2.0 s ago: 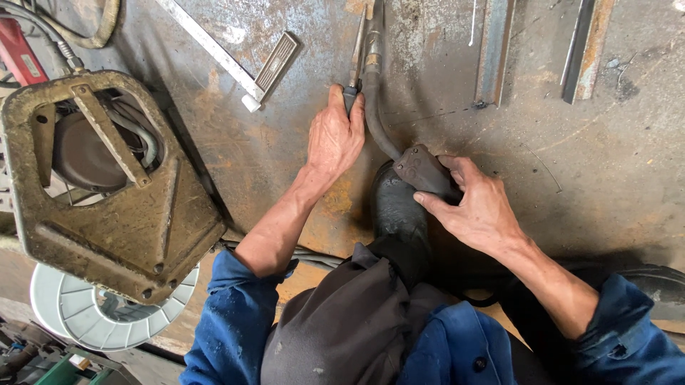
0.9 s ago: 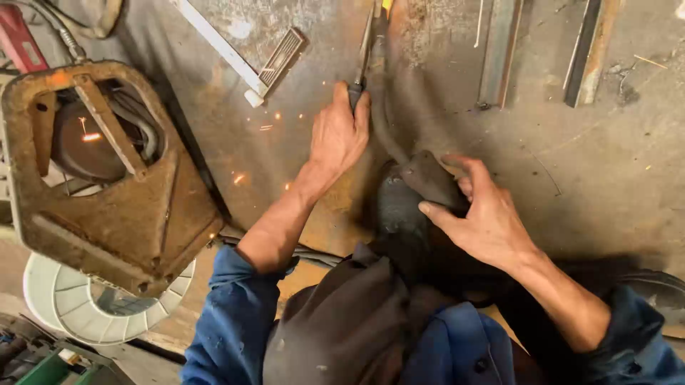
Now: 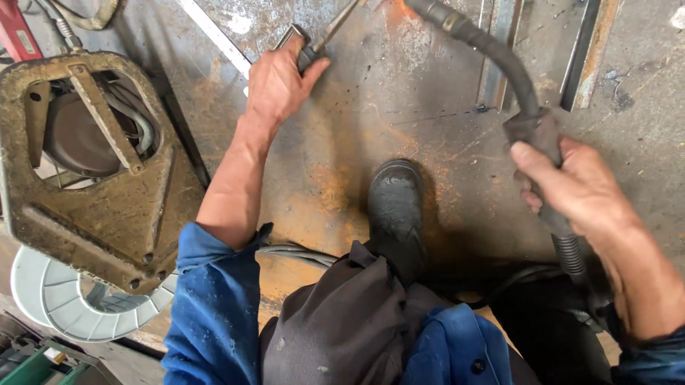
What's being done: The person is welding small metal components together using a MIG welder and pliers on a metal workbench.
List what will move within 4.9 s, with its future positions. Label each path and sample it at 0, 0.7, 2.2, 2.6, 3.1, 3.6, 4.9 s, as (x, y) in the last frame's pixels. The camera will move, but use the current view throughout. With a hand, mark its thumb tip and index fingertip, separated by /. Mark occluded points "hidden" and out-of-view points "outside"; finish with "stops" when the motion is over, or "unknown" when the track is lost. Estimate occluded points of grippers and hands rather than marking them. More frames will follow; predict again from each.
MIG welding torch: (531, 118) (537, 93) (508, 154) (511, 155) (499, 154) (501, 148) (458, 107)
needle-nose pliers with dark handles: (318, 47) (315, 48) (344, 136) (315, 135) (264, 108) (285, 100) (252, 78)
welded H-shaped metal bracket: (383, 4) (341, 33) (341, 33) (341, 33) (341, 33) (353, 38) (326, 33)
left hand: (326, 66)/(304, 62) (330, 70)/(321, 73) (349, 150)/(354, 157) (329, 145)/(330, 158) (278, 127)/(264, 118) (285, 117)/(276, 104) (260, 92)/(244, 82)
right hand: (512, 154)/(519, 165) (527, 121)/(510, 137) (502, 184)/(496, 191) (504, 184)/(501, 190) (491, 185)/(492, 193) (495, 173)/(490, 176) (456, 127)/(456, 153)

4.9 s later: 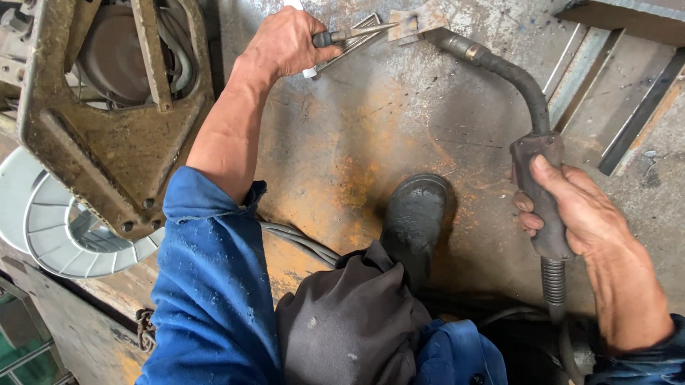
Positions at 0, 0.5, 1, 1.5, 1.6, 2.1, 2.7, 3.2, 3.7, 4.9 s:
MIG welding torch: (539, 138) (549, 126) (541, 117) (563, 159) (572, 166) (575, 184) (577, 188) (576, 188) (583, 188) (594, 189)
needle-nose pliers with dark handles: (334, 37) (336, 40) (326, 38) (333, 51) (337, 53) (350, 80) (364, 106) (381, 113) (426, 116) (452, 155)
welded H-shaped metal bracket: (416, 24) (408, 32) (403, 21) (413, 33) (416, 36) (432, 55) (433, 79) (443, 77) (474, 62) (490, 84)
left hand: (337, 54)/(323, 39) (335, 54)/(321, 37) (329, 54)/(314, 37) (335, 66)/(319, 56) (337, 71)/(321, 61) (349, 86)/(333, 91) (350, 124)/(346, 107) (365, 129)/(361, 116) (412, 143)/(413, 111) (454, 191)/(435, 177)
right hand: (534, 155)/(515, 180) (539, 144)/(526, 176) (525, 140)/(521, 169) (556, 184)/(536, 199) (564, 191)/(540, 202) (570, 204)/(545, 214) (569, 209)/(552, 217) (561, 212)/(550, 213) (554, 219)/(561, 219) (559, 215)/(571, 215)

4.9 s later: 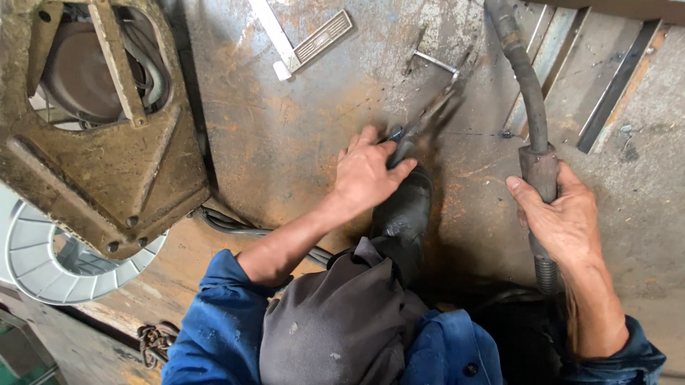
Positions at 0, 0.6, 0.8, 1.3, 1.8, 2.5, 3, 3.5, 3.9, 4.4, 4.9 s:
MIG welding torch: (538, 152) (535, 152) (536, 152) (536, 152) (536, 153) (555, 146) (541, 147) (461, 130) (472, 110) (476, 128) (476, 128)
needle-nose pliers with dark handles: (409, 135) (390, 144) (392, 142) (397, 117) (358, 88) (367, 64) (385, 65) (390, 23) (467, 20) (612, 163) outside
welded H-shaped metal bracket: (436, 62) (444, 65) (444, 65) (453, 66) (430, 39) (428, 24) (432, 23) outside outside outside outside
left hand: (414, 169)/(397, 158) (381, 162)/(382, 166) (372, 148)/(392, 167) (385, 126)/(401, 140) (363, 107)/(344, 112) (374, 87)/(358, 111) (394, 84)/(376, 98) (403, 53)/(386, 71) (465, 76)/(449, 58) (573, 208)/(623, 149) (516, 224)/(519, 202)
right hand: (510, 180)/(522, 179) (511, 182)/(522, 180) (511, 182)/(521, 183) (511, 182)/(521, 180) (519, 184)/(522, 181) (545, 171)/(527, 174) (521, 177)/(518, 171) (462, 185)/(487, 152) (470, 154)/(484, 122) (568, 171)/(585, 144) outside

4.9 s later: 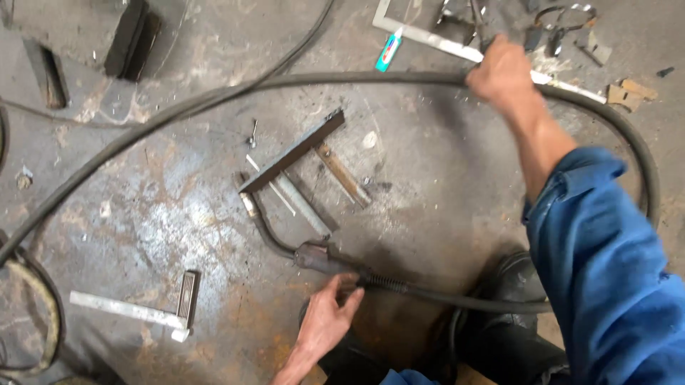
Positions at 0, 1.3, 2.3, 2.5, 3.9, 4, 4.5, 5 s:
needle-nose pliers with dark handles: (482, 43) (442, 197) stops
welded H-shaped metal bracket: (460, 16) (453, 33) (453, 33) (453, 33) (453, 33) (453, 33) (453, 33) hidden
small grey metal connector plate: hidden hidden (563, 212) (540, 221) (392, 250) (393, 245) (417, 224) (396, 246)
slotted metal plate with curved notch: (638, 90) (638, 90) (600, 44) (622, 53) (436, 221) (439, 225) (437, 222) (429, 220)
slotted metal plate with curved notch: (622, 98) (629, 105) (626, 47) (639, 57) (445, 230) (450, 236) (450, 242) (452, 233)
left hand: (359, 289)/(353, 274) (408, 304)/(403, 288) (576, 209)/(569, 209) (552, 212)/(546, 210) (397, 235)/(392, 252) (398, 230)/(394, 248) (419, 239)/(413, 237) (394, 217)/(403, 234)
right hand: (479, 72)/(498, 54) (596, 128)/(600, 122) (610, 59)/(631, 37) (619, 71)/(652, 58) (427, 210)/(434, 217) (428, 207)/(432, 218) (422, 230)/(424, 224) (438, 199)/(431, 210)

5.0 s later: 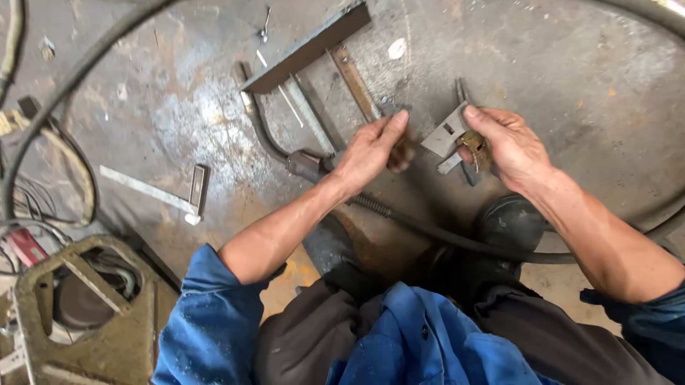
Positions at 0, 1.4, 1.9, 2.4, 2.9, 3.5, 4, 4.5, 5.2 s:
small grey metal connector plate: (400, 153) (410, 131) (426, 123) (421, 131) (419, 148) (416, 166) (425, 154) (416, 144) (436, 163)
slotted metal plate with curved notch: (447, 132) (454, 101) (454, 101) (454, 101) (454, 101) (454, 101) (465, 98) (484, 87) (450, 144)
slotted metal plate with curved notch: (469, 152) (454, 156) (446, 136) (436, 139) (433, 147) (433, 164) (403, 179) (402, 179) (421, 195)
left hand: (407, 117)/(413, 143) (403, 134)/(403, 130) (412, 144)/(419, 131) (417, 148)/(421, 141) (416, 150)/(417, 145) (412, 165)/(416, 149) (410, 167)/(411, 168) (402, 160)/(406, 159) (419, 175)/(426, 181)
right hand: (467, 111)/(454, 124) (462, 163)/(453, 149) (446, 145)/(449, 133) (445, 148)/(447, 140) (433, 158)/(432, 146) (421, 168)/(432, 159) (458, 133)/(479, 100) (484, 102)/(491, 89) (464, 146)/(442, 130)

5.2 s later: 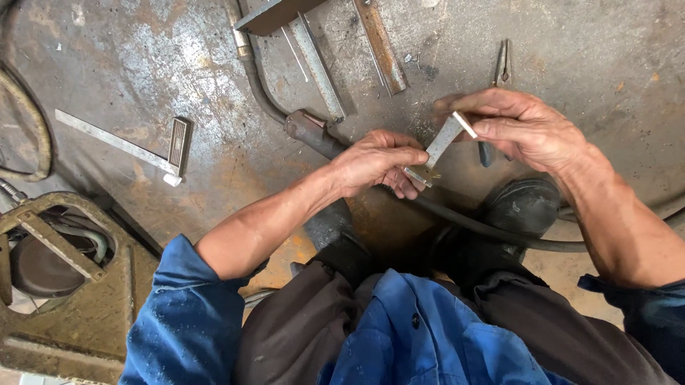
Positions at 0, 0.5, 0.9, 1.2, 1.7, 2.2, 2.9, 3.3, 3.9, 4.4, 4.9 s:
needle-nose pliers with dark handles: (500, 88) (500, 88) (500, 88) (493, 88) (396, 120) (362, 74) (369, 69) (370, 80) (369, 55) (388, 132) (368, 154)
small grey metal connector plate: (442, 142) (428, 158) (404, 169) hidden hidden hidden hidden hidden hidden hidden hidden
slotted metal plate with curved notch: (464, 124) (446, 145) (417, 144) (370, 145) (332, 124) (309, 118) (303, 120) (306, 121) (303, 120) (296, 126) (315, 121)
slotted metal plate with curved notch: (420, 175) (413, 180) (398, 176) (364, 171) hidden hidden hidden hidden hidden hidden (341, 119)
left hand: (421, 154)/(427, 160) (418, 134)/(418, 159) (411, 146)/(402, 140) (368, 147)/(359, 132) (329, 124)/(342, 122) (301, 112)/(321, 107) (299, 118)/(319, 114) (301, 118)/(320, 117) (298, 118)/(318, 121) (288, 118)/(312, 109) (307, 116)/(332, 96)
right hand: (477, 128)/(456, 106) (463, 146)/(441, 133) (451, 139)/(443, 96) (480, 133)/(518, 83) (424, 144)/(437, 106) (367, 101)/(380, 77) (370, 103)/(380, 79) (365, 99)/(378, 78) (376, 95)/(381, 55) (404, 163)/(418, 129) (354, 134)/(357, 95)

